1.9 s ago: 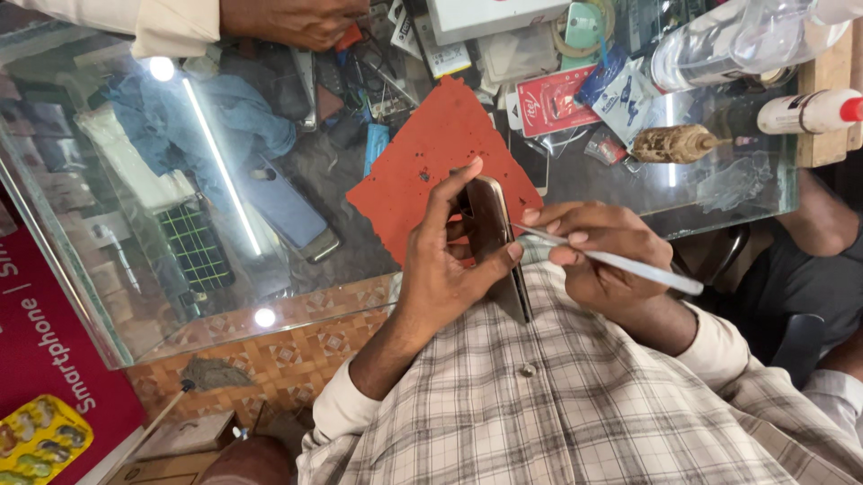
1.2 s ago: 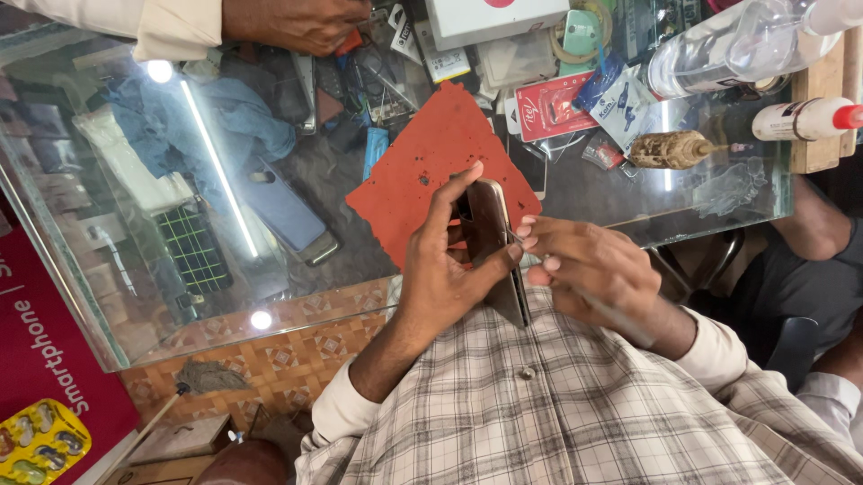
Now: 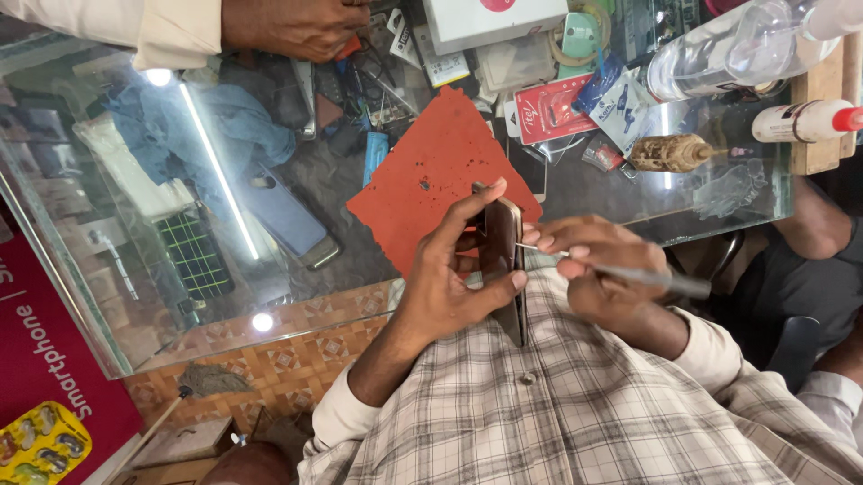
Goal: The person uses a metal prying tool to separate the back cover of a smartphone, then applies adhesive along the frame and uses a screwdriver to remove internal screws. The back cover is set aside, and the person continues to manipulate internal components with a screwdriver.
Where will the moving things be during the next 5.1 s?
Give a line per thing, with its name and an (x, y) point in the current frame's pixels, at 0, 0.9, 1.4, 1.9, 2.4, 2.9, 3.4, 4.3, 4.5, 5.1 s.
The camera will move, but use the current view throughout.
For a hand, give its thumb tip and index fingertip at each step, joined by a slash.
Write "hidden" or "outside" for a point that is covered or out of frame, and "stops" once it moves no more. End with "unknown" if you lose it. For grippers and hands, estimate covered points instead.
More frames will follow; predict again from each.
smartphone body: (514, 265) (521, 268) (529, 267) (524, 249) (527, 253) (532, 267) (538, 276) (549, 292) (550, 290) (566, 308)
phone back cover: (503, 267) (508, 269) (511, 267) (507, 251) (514, 258) (521, 272) (526, 281) (530, 296) (533, 295) (544, 309)
metal prying tweezers: (614, 269) (629, 233) (638, 219) (662, 242) (657, 254) (656, 260) (659, 247) (654, 250) (658, 246) (639, 214)
left hand: (521, 276)/(498, 184) (518, 282)/(511, 183) (519, 288)/(524, 181) (508, 296)/(495, 163) (542, 291)/(511, 181) (544, 308)/(512, 202) (546, 317)/(520, 209) (548, 334)/(535, 224) (551, 331)/(537, 225) (565, 350)/(543, 233)
right hand: (563, 261)/(583, 242) (575, 248)/(587, 222) (586, 231)/(598, 209) (602, 260)/(611, 230) (591, 276)/(601, 254) (598, 288)/(601, 268) (614, 281)/(612, 260) (617, 272)/(610, 252) (615, 274)/(616, 249) (622, 241)/(610, 224)

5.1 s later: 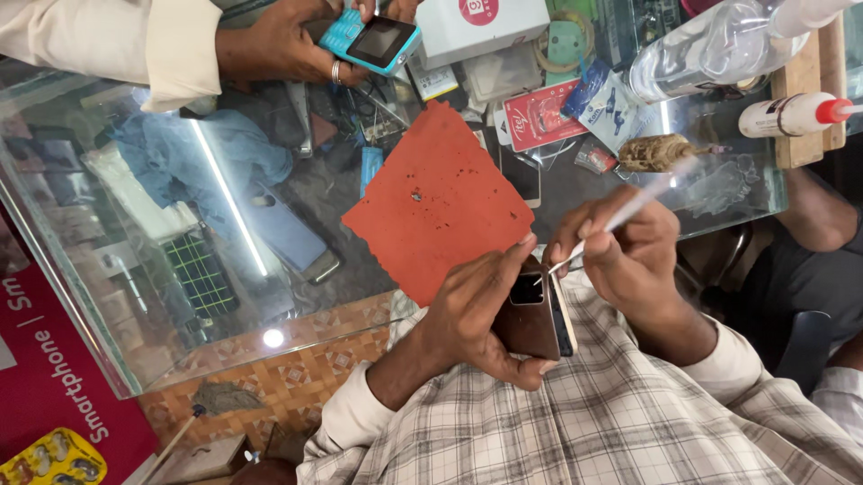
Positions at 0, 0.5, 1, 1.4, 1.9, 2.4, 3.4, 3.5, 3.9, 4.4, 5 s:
smartphone body: (553, 313) (480, 241) (466, 240) (471, 241) (480, 246) (475, 219) (470, 203) (472, 201) (478, 194) stops
phone back cover: (531, 314) (464, 244) (457, 245) (459, 252) (459, 252) (436, 231) (434, 244) (434, 245) (449, 245) (441, 245) (439, 244)
metal prying tweezers: (620, 216) (548, 140) (524, 136) stops
left hand: (555, 354)/(526, 239) (489, 236)/(455, 179) (451, 212)/(454, 189) (454, 221)/(446, 189) (501, 256)/(461, 197) (448, 237)/(439, 176) (440, 249)/(444, 197) (441, 253)/(442, 196) (465, 262)/(428, 172) (449, 259)/(438, 189) (450, 238)/(436, 185)
right hand: (603, 244)/(591, 227) (545, 168)/(557, 136) (480, 257)/(469, 220) (493, 249)/(492, 196) (499, 266)/(483, 229) (494, 244)/(484, 167) (470, 220)/(474, 180) (470, 217)/(474, 185) (461, 226)/(468, 205) (462, 225)/(477, 206) (464, 218)/(471, 207)

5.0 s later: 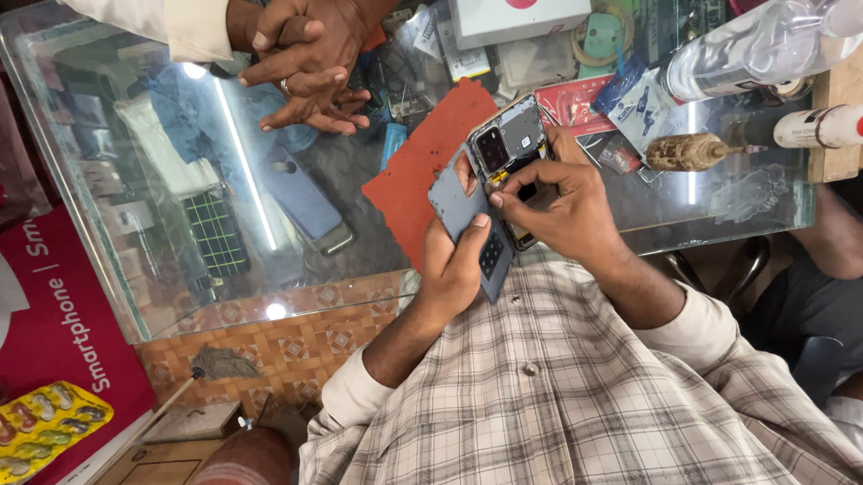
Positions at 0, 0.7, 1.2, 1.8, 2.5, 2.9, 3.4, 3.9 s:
smartphone body: (520, 172) (516, 170) (522, 172) (524, 171) (519, 179) (517, 170) (510, 172) (496, 178)
phone back cover: (471, 224) (468, 219) (465, 217) (467, 217) (465, 220) (460, 208) (448, 203) (439, 204)
left hand: (483, 219)/(474, 163) (479, 215)/(464, 163) (473, 187)/(466, 174) (470, 184)/(466, 171) (449, 161)/(453, 158) (449, 164)/(449, 153) (459, 191)/(452, 180) (446, 185)/(439, 164)
right hand: (498, 201)/(507, 190) (496, 196)/(506, 186) (499, 198)/(511, 189) (500, 198)/(512, 189) (499, 200)/(512, 194) (495, 191)/(506, 188) (504, 183)/(502, 182) (502, 195)/(496, 173)

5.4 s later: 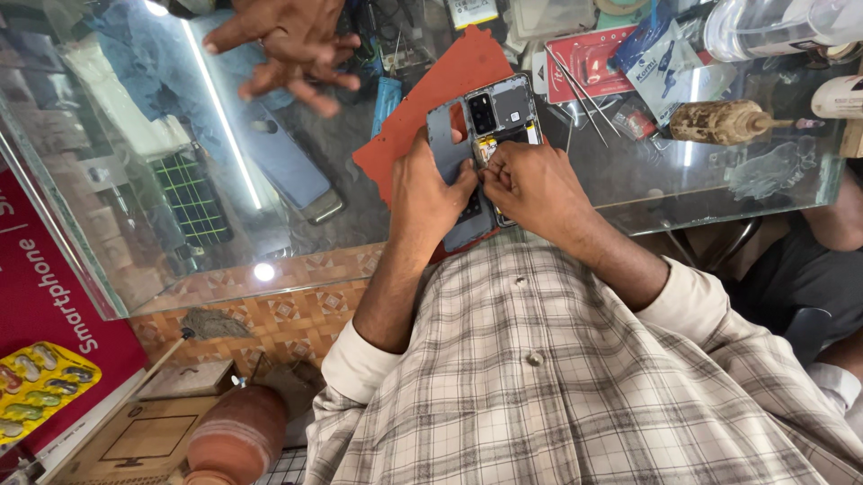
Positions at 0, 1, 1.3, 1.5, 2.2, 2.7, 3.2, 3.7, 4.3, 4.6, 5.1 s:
phone back cover: (458, 175) (449, 175) (450, 176) (451, 173) (450, 176) (449, 177) (443, 179) (440, 180) (442, 178) (441, 173) (434, 170)
left hand: (468, 161)/(451, 132) (459, 145)/(452, 142) (457, 142)/(446, 135) (458, 141)/(448, 137) (456, 144)/(445, 140) (451, 144)/(440, 139) (441, 148)/(437, 151) (437, 148)/(430, 152) (445, 145)/(438, 149) (458, 152)/(443, 149) (454, 152)/(445, 150)
right hand: (489, 180)/(500, 180) (478, 152)/(490, 148) (481, 153)/(492, 147) (485, 153)/(489, 151) (480, 161)/(492, 155) (479, 163)/(490, 157) (478, 163)/(490, 157) (478, 160)/(489, 156) (501, 151)/(512, 152) (476, 186)/(497, 191) (485, 169)/(502, 180)

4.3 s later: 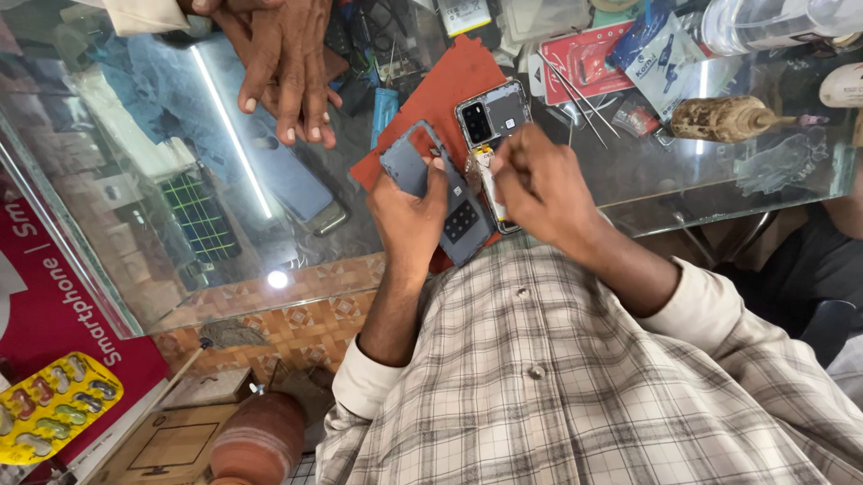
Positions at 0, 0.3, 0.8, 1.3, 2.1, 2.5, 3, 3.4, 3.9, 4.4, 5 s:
smartphone body: (503, 154) (503, 154) (503, 154) (503, 154) (503, 154) (503, 154) (514, 155) (520, 179) (505, 221) (507, 223) (506, 229)
phone back cover: (436, 193) (437, 187) (428, 182) (377, 185) (336, 226) stops
left hand: (436, 161)/(431, 165) (451, 167)/(436, 164) (447, 168)/(437, 166) (381, 181)/(331, 170) (477, 166)/(471, 160) (474, 164)/(467, 168) (456, 157)/(459, 150) (494, 181)/(439, 102) (497, 210)/(453, 164) (501, 216)/(455, 169) (492, 222)/(450, 172)
right hand: (492, 166)/(504, 166) (470, 199)/(493, 203) (479, 182)/(496, 192) (492, 180)/(519, 210) (508, 180)/(500, 203) (510, 189)/(539, 176) (508, 217)/(534, 138) (574, 228)/(537, 170) (539, 239)/(544, 212) (545, 216)/(544, 212) (570, 196)/(560, 203)

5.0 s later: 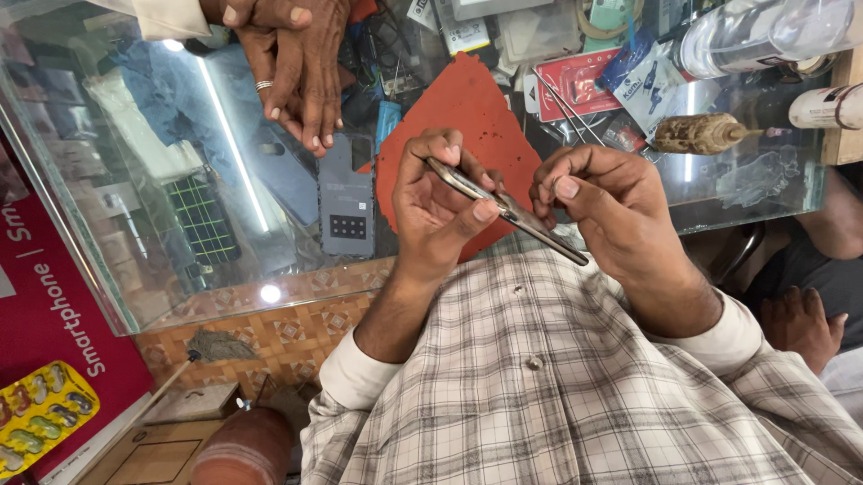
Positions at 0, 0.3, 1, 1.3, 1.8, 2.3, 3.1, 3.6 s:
smartphone body: (506, 210) (506, 213) (495, 208) (496, 210) (495, 227) (490, 224) (510, 173) (498, 172)
red work mat: (456, 158) (456, 158) (456, 158) (456, 158) (456, 158) (456, 158) (472, 144) (501, 131)
left hand: (493, 205)/(454, 158) (489, 211)/(454, 162) (474, 201)/(440, 156) (476, 203)/(443, 159) (465, 232)/(444, 171) (456, 237)/(435, 178) (407, 188)/(389, 163) (498, 229)/(463, 149)
right hand: (565, 182)/(556, 189) (561, 181)/(555, 184) (594, 101)/(593, 98) (597, 124)/(601, 118) (532, 223)/(532, 217) (507, 279)/(517, 181) (526, 218)/(532, 166) (525, 208)/(513, 160)

